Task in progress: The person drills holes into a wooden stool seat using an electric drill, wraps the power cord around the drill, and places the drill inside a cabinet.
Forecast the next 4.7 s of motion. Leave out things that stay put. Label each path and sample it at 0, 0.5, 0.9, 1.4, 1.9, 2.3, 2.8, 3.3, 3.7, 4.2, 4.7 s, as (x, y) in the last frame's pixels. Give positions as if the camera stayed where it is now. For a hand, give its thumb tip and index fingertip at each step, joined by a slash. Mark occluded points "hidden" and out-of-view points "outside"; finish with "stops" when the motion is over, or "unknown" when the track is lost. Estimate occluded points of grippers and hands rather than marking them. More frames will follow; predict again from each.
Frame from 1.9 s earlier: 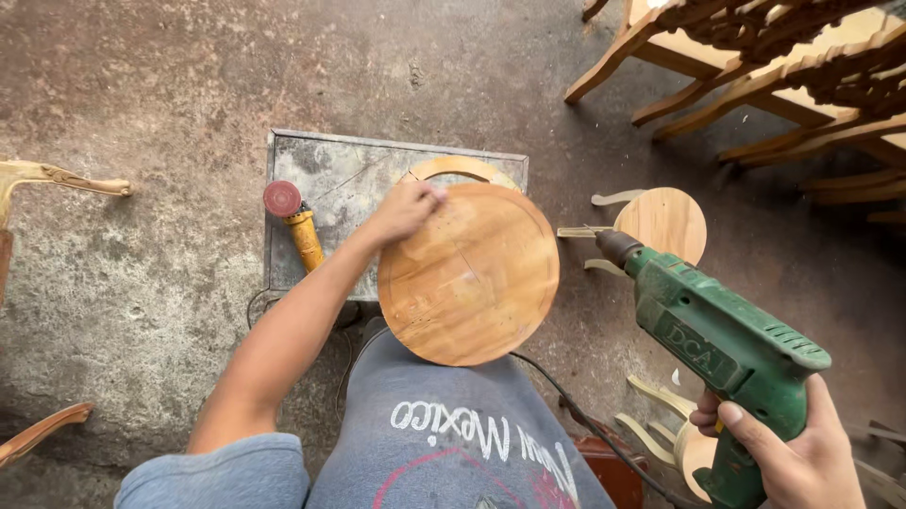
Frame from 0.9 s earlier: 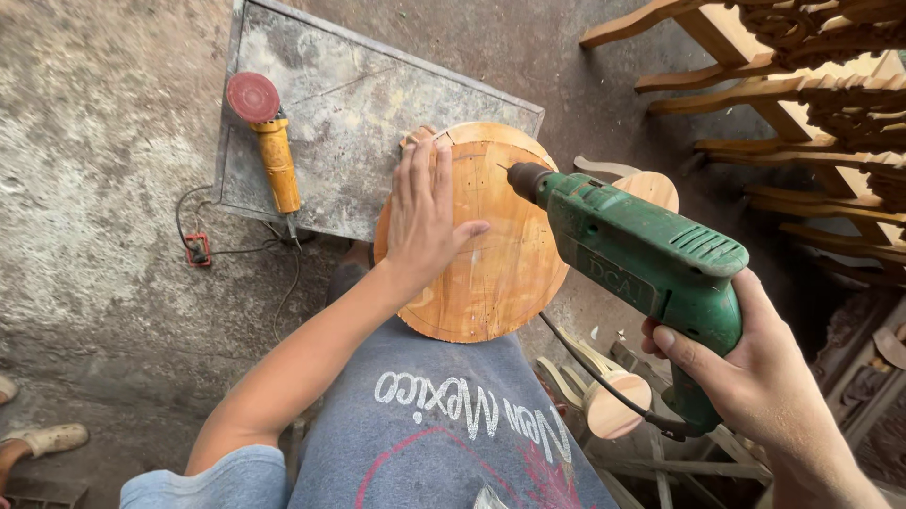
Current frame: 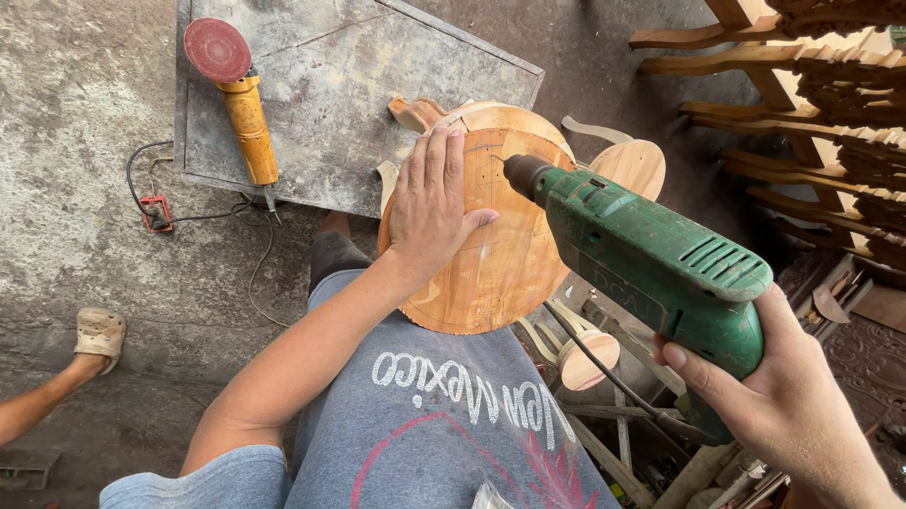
green electric drill: (655, 266) (647, 258) (648, 262) (637, 267) (637, 264) (639, 262) (631, 251) (625, 251) (630, 249) (614, 230) (655, 270)
right hand: (668, 354)/(702, 283) (666, 353)/(710, 278) (661, 355)/(711, 261) (666, 365)/(716, 255) (660, 364)/(711, 254) (661, 361)/(718, 246) (655, 352)/(707, 238) (651, 350)/(705, 235) (655, 348)/(713, 239) (636, 330)/(684, 241) (676, 371)/(732, 281)

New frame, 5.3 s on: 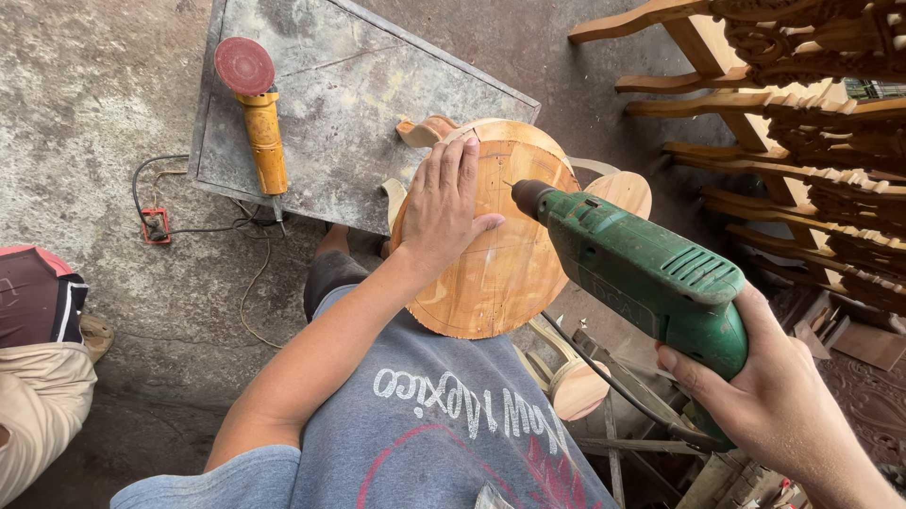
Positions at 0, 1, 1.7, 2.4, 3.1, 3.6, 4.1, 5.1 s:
green electric drill: (640, 269) (624, 262) (636, 273) (633, 267) (623, 267) (615, 254) (671, 284) (747, 352)
round wooden stool seat: (484, 239) (482, 233) (480, 224) (478, 218) (478, 219) (481, 222) (486, 238) (482, 223)
left hand: (502, 226)/(468, 138) (501, 227)/(467, 139) (501, 223)/(467, 140) (498, 221)/(469, 141) (500, 225)/(470, 141) (498, 221)/(468, 138) (502, 222)/(471, 137) (392, 279)/(394, 259)
right hand: (665, 358)/(701, 281) (648, 353)/(687, 259) (658, 356)/(703, 263) (653, 352)/(702, 258) (644, 342)/(694, 253) (636, 328)/(679, 235) (675, 372)/(721, 296) (748, 422)/(773, 385)

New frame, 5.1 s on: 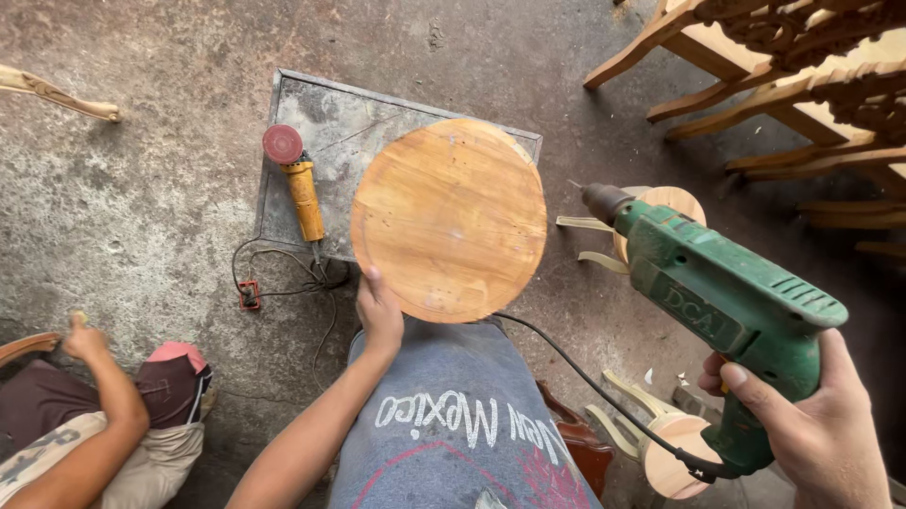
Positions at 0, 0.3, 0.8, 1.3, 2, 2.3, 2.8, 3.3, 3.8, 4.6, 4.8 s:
green electric drill: (719, 290) (646, 263) (575, 206) (568, 194) (571, 191) (561, 197) (553, 189) (551, 190) (557, 198) (531, 187) (547, 191)
round wooden stool seat: (449, 221) (465, 235) (440, 210) (437, 210) (436, 208) (434, 207) (430, 207) (430, 206) (430, 202) (429, 210) (434, 215)
left hand: (364, 271)/(377, 262) (402, 283)/(413, 310) (452, 189)/(406, 130) (451, 201)/(415, 132) stops
right hand: (737, 370)/(767, 327) (670, 332)/(691, 284) (586, 275)/(616, 223) (576, 259)/(609, 211) (580, 255)/(620, 203) (572, 259)/(616, 201) (561, 250)/(606, 168) (556, 251)/(603, 165) (564, 259)/(616, 174) (545, 242)/(590, 162) (565, 257)/(608, 183)

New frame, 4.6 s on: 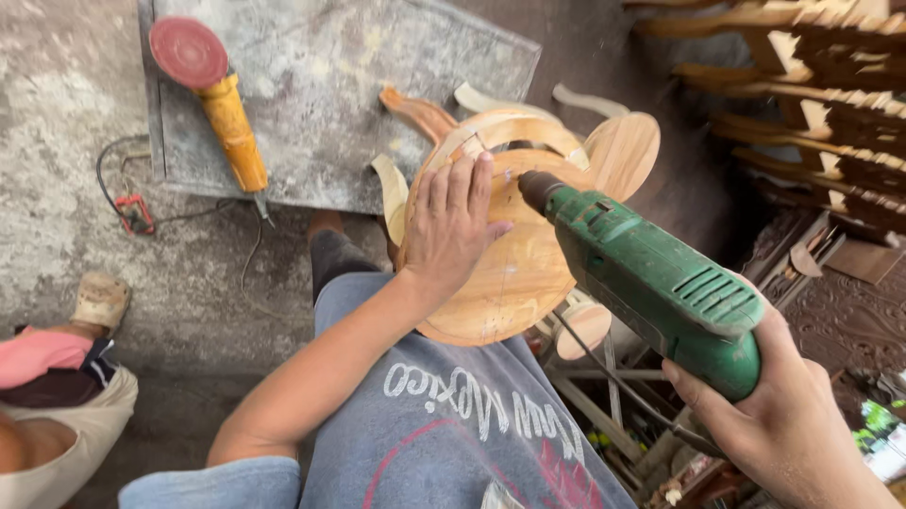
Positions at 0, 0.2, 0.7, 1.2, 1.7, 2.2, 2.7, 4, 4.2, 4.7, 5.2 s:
green electric drill: (651, 276) (669, 285) (686, 296) (670, 294) (654, 302) (663, 304) (658, 301) (740, 406) (719, 379) (687, 343) (698, 322)
round wooden stool seat: (494, 247) (497, 248) (501, 247) (500, 247) (496, 243) (497, 234) (498, 231) (510, 237) (501, 231) (558, 377) (577, 344)
left hand: (510, 223)/(484, 148) (510, 221)/(483, 144) (510, 219)/(481, 143) (512, 221)/(481, 142) (510, 223)/(480, 144) (510, 220)/(480, 143) (509, 220)/(481, 145) (520, 185)/(522, 125) (518, 194)/(529, 122) (507, 421)/(553, 380) (549, 440)/(570, 430)
right hand: (680, 371)/(737, 277) (701, 391)/(748, 303) (704, 400)/(752, 331) (694, 397)/(735, 328) (684, 403)/(732, 304) (678, 402)/(738, 305) (679, 395)/(734, 297) (721, 453)/(749, 421) (700, 412)/(720, 390) (677, 366)/(688, 353) (692, 342)/(703, 330)

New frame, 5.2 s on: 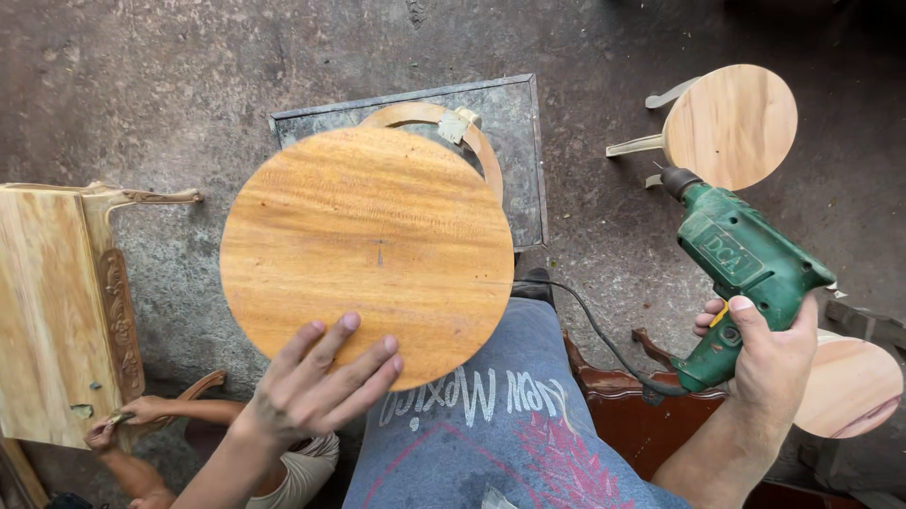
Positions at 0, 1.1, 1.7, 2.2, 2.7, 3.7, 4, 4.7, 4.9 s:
green electric drill: (743, 262) (712, 264) (700, 269) (684, 269) (676, 276) (657, 327) (627, 387) (621, 481) (641, 485)
round wooden stool seat: (367, 257) (402, 191) (316, 167) (380, 178) (387, 182) (396, 189) (383, 196) (389, 194) (396, 193)
left hand: (377, 368)/(393, 355) (413, 280)/(423, 267) (313, 241)/(320, 232) (384, 249)/(394, 238) (403, 261)/(413, 246) (423, 269)/(438, 252) (402, 265)/(415, 254) (426, 260)/(437, 253) (461, 352)/(475, 316)
right hand: (738, 293)/(769, 274) (710, 295)/(725, 278) (699, 293)/(717, 273) (683, 295)/(713, 266) (678, 300)/(699, 275) (652, 349)/(679, 326) (618, 411)/(648, 391) outside/(642, 490) outside/(666, 491)

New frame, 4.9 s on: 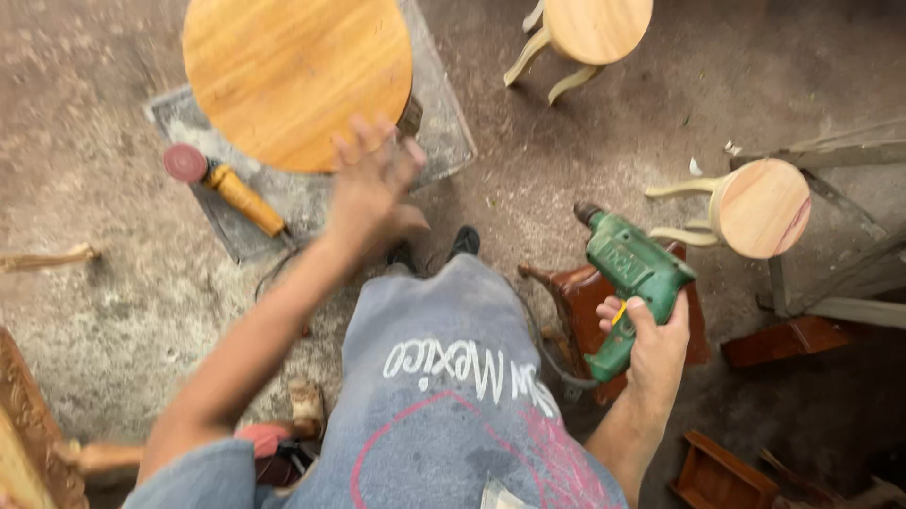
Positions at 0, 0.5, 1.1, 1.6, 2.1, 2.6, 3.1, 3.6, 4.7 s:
green electric drill: (634, 269) (518, 257) (376, 357) (347, 383) (325, 420) (343, 425) (377, 394) (387, 374) (352, 407)
red power socket box: (292, 322) (292, 322) (292, 322) (292, 322) (292, 322) (292, 322) (384, 276) (383, 268) (342, 297)
left hand: (419, 220)/(416, 152) (471, 231)/(499, 236) (352, 364)/(366, 342) (318, 396)/(318, 380) (292, 425)/(328, 396) (316, 430)/(349, 407) (350, 389)/(382, 373) (365, 369)/(391, 358) (319, 415)/(336, 380)
right hand: (634, 295)/(658, 265) (534, 292)/(554, 235) (419, 357)/(376, 326) (362, 361)/(347, 348) (320, 342)/(316, 324) (326, 323)/(328, 317) (405, 274)/(408, 275) (403, 273)/(407, 274) (465, 275)/(463, 277)

